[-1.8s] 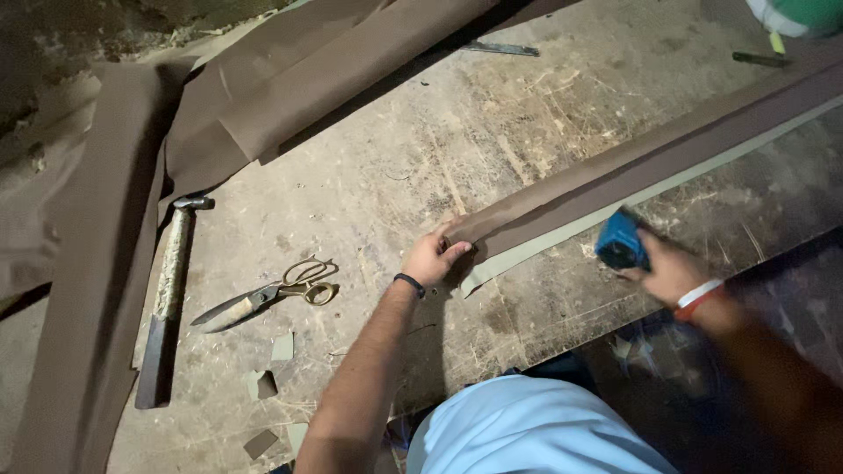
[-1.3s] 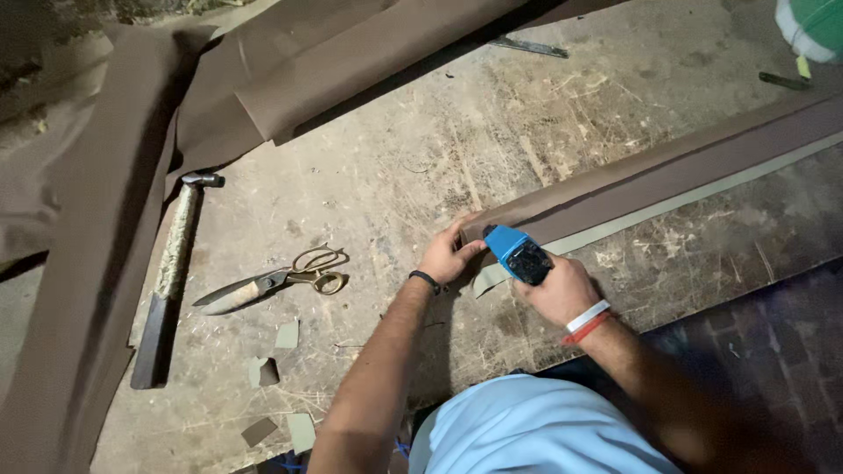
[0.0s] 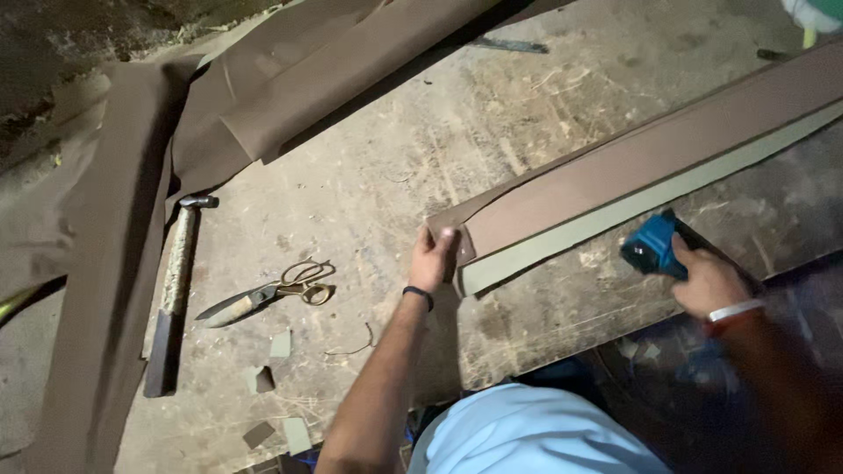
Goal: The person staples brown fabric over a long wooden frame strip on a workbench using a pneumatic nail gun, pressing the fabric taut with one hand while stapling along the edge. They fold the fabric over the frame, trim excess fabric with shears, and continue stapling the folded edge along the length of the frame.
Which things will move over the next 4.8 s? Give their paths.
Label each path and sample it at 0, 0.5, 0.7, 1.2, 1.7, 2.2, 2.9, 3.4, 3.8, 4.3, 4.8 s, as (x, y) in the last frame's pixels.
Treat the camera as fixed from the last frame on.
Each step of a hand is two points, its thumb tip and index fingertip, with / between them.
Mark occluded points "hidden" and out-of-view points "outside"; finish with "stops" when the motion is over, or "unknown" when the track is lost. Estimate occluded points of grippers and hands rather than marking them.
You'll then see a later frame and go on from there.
blue pneumatic staple gun: (661, 248) (693, 248) (693, 248) (693, 248) (693, 248) (693, 248) (693, 248) (668, 264) (562, 325) (543, 329) (572, 328)
long wooden strip covered in brown fabric: (645, 169) (646, 154) (648, 158) (639, 172) (641, 178) (654, 193) (683, 178) (684, 184) stops
left hand: (449, 230)/(446, 220) (441, 259)/(460, 261) (440, 267)/(462, 276) (469, 263)/(455, 253) (468, 262)/(470, 267) (480, 290)/(449, 279) (505, 293)/(492, 270) (499, 281)/(484, 258) (504, 287)/(494, 261) (508, 285)/(495, 260) (485, 290)/(479, 267)
right hand: (660, 280)/(676, 232) (561, 275)/(562, 230) (483, 260)/(474, 208) (474, 253)/(473, 233) (470, 255)/(461, 244) (476, 276)/(477, 275) (567, 266)/(562, 259) (673, 298)/(697, 259) (565, 358)/(573, 352) (558, 353)/(569, 341) (566, 357)/(581, 346)

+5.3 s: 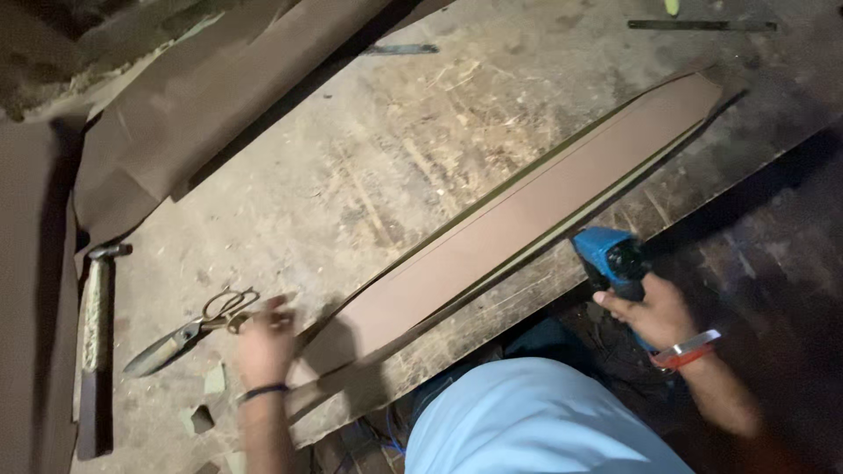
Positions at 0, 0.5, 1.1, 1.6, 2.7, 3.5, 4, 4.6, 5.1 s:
blue pneumatic staple gun: (613, 262) (788, 127) (769, 109) (746, 114) (691, 122) (550, 199) (484, 266) (540, 244) (691, 182)
long wooden strip covered in brown fabric: (511, 224) (470, 242) (493, 223) (480, 231) (492, 219) (501, 217) (498, 218) (508, 217) (483, 242)
left hand: (287, 321)/(282, 305) (594, 221)/(596, 202) (593, 178)/(588, 171) (573, 184)/(566, 170) (544, 215)/(536, 203) (442, 278)/(439, 268) (451, 269)/(433, 258) (445, 275)/(429, 271) (509, 184)/(494, 170)
right hand: (601, 295)/(614, 296) (697, 205)/(719, 210) (685, 190)/(703, 196) (667, 190)/(676, 183) (655, 177)/(668, 176) (564, 227)/(583, 218) (515, 279)/(518, 264) (560, 267)/(562, 249) (688, 223)/(693, 193)

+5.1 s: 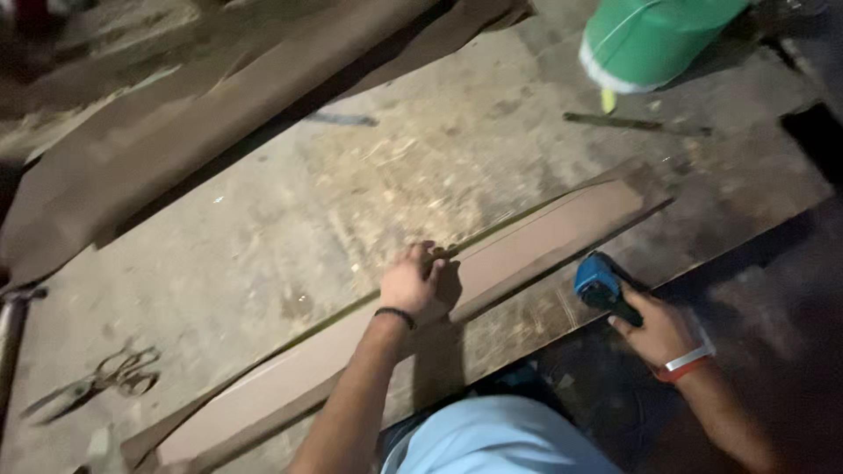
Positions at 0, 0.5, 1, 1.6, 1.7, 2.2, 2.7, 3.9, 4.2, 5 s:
blue pneumatic staple gun: (606, 290) (622, 247) (608, 223) (608, 223) (608, 223) (608, 223) (608, 223) (527, 132) (517, 151) (582, 176)
long wooden strip covered in brown fabric: (408, 319) (416, 294) (451, 252) (458, 255) (466, 252) (463, 241) (442, 249) (441, 244) (438, 248) (473, 241)
left hand: (440, 262)/(429, 246) (436, 232)/(426, 227) (443, 283)/(440, 270) (462, 213)/(459, 189) (472, 180)/(470, 165) (495, 174)/(480, 142) (478, 174)/(471, 129) (470, 182)/(468, 132) (469, 186)/(464, 135) (503, 159)/(485, 130)
right hand: (614, 322)/(623, 290) (619, 280)/(598, 246) (511, 183)/(504, 192) (510, 154)/(498, 160) (515, 160)/(501, 169) (502, 169)/(491, 166) (496, 194)/(494, 193) (517, 166)/(529, 158) (511, 181)/(523, 177) (503, 166)/(487, 169)

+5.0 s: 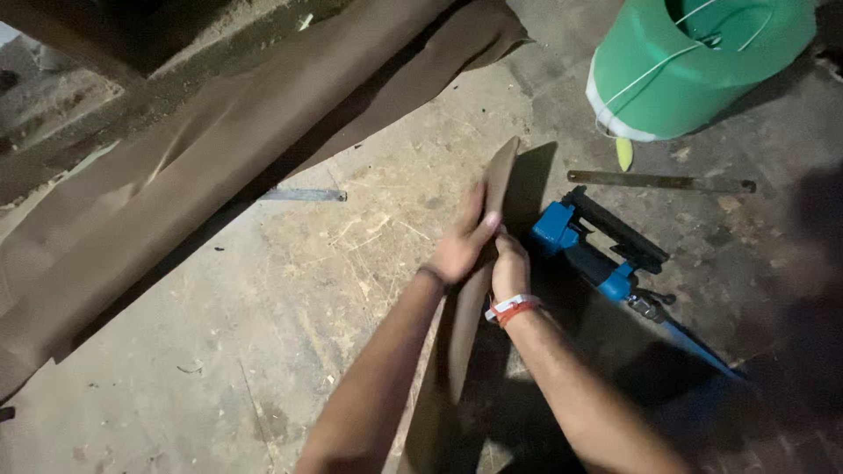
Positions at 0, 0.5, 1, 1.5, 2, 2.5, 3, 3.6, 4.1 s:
blue pneumatic staple gun: (594, 248) (594, 248) (583, 243) (550, 225) (527, 224) (542, 241) (591, 259) stops
long wooden strip covered in brown fabric: (468, 316) (463, 325) (450, 307) (438, 316) (440, 326) (446, 325) (447, 305) (455, 306) (437, 309)
left hand: (498, 219)/(477, 180) (498, 257)/(482, 212) (476, 251)/(462, 195) (460, 250)/(459, 193) (461, 250)/(458, 191) (465, 265)/(447, 203) (455, 252)/(442, 216) (481, 245)/(463, 203) (455, 258)/(442, 200)
right hand: (499, 226)/(482, 224) (509, 229)/(492, 235) (545, 267)/(569, 237) (539, 252)/(562, 260) (524, 254)/(530, 236) (542, 266)/(560, 233) (478, 221)/(459, 235) (482, 226)/(471, 226) (476, 253)/(480, 247)

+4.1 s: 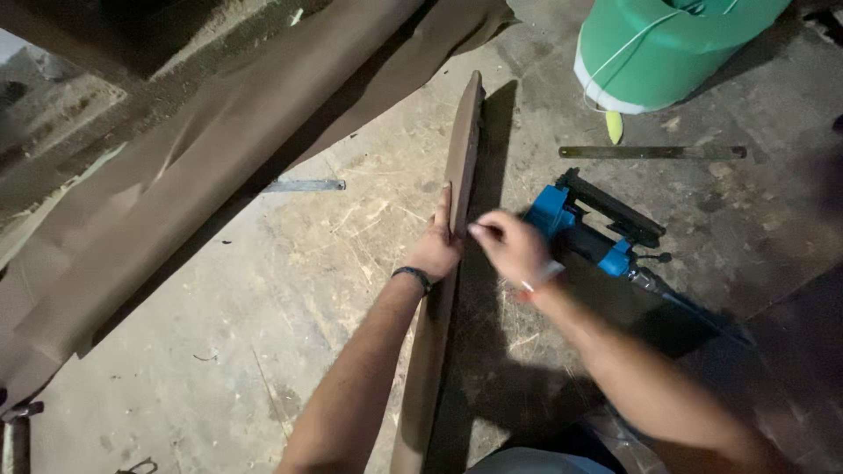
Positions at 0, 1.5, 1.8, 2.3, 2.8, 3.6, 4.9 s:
blue pneumatic staple gun: (589, 229) (498, 219) (556, 210) (575, 225) (575, 225) (540, 200) (556, 229)
long wooden strip covered in brown fabric: (440, 290) (435, 292) (448, 277) (464, 274) (463, 266) (445, 276) (464, 267)
left hand: (455, 239)/(440, 182) (448, 247)/(435, 179) (459, 231)/(451, 168) (450, 295)/(445, 263) (482, 233)/(463, 193) (455, 248)/(444, 191) (479, 247)/(451, 190)
right hand: (475, 232)/(479, 226) (498, 239)/(512, 228) (525, 235)/(535, 200) (497, 214)/(481, 221) (481, 218)/(471, 226) (535, 235)/(549, 226) (545, 255)/(558, 222)

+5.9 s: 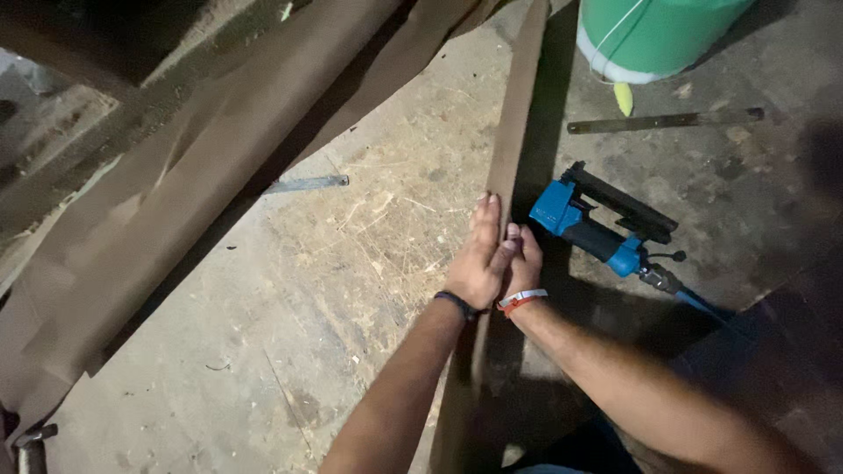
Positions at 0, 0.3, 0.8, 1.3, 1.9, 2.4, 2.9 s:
blue pneumatic staple gun: (597, 226) (585, 213) (549, 195) (533, 220) (588, 217) (604, 234) (604, 234)
long wooden strip covered in brown fabric: (493, 250) (488, 240) (479, 248) (475, 255) (486, 245) stops
left hand: (513, 239)/(488, 194) (487, 257)/(472, 201) (473, 251)/(466, 191) (477, 255)/(464, 190) (483, 245)/(469, 181) (468, 313)/(459, 273) (500, 257)/(478, 215)
right hand: (508, 221)/(497, 226) (533, 238)/(550, 210) (545, 223)/(564, 218) (532, 251)/(555, 244) (564, 250)/(574, 211) (513, 224)/(496, 236) (506, 229)/(496, 241)

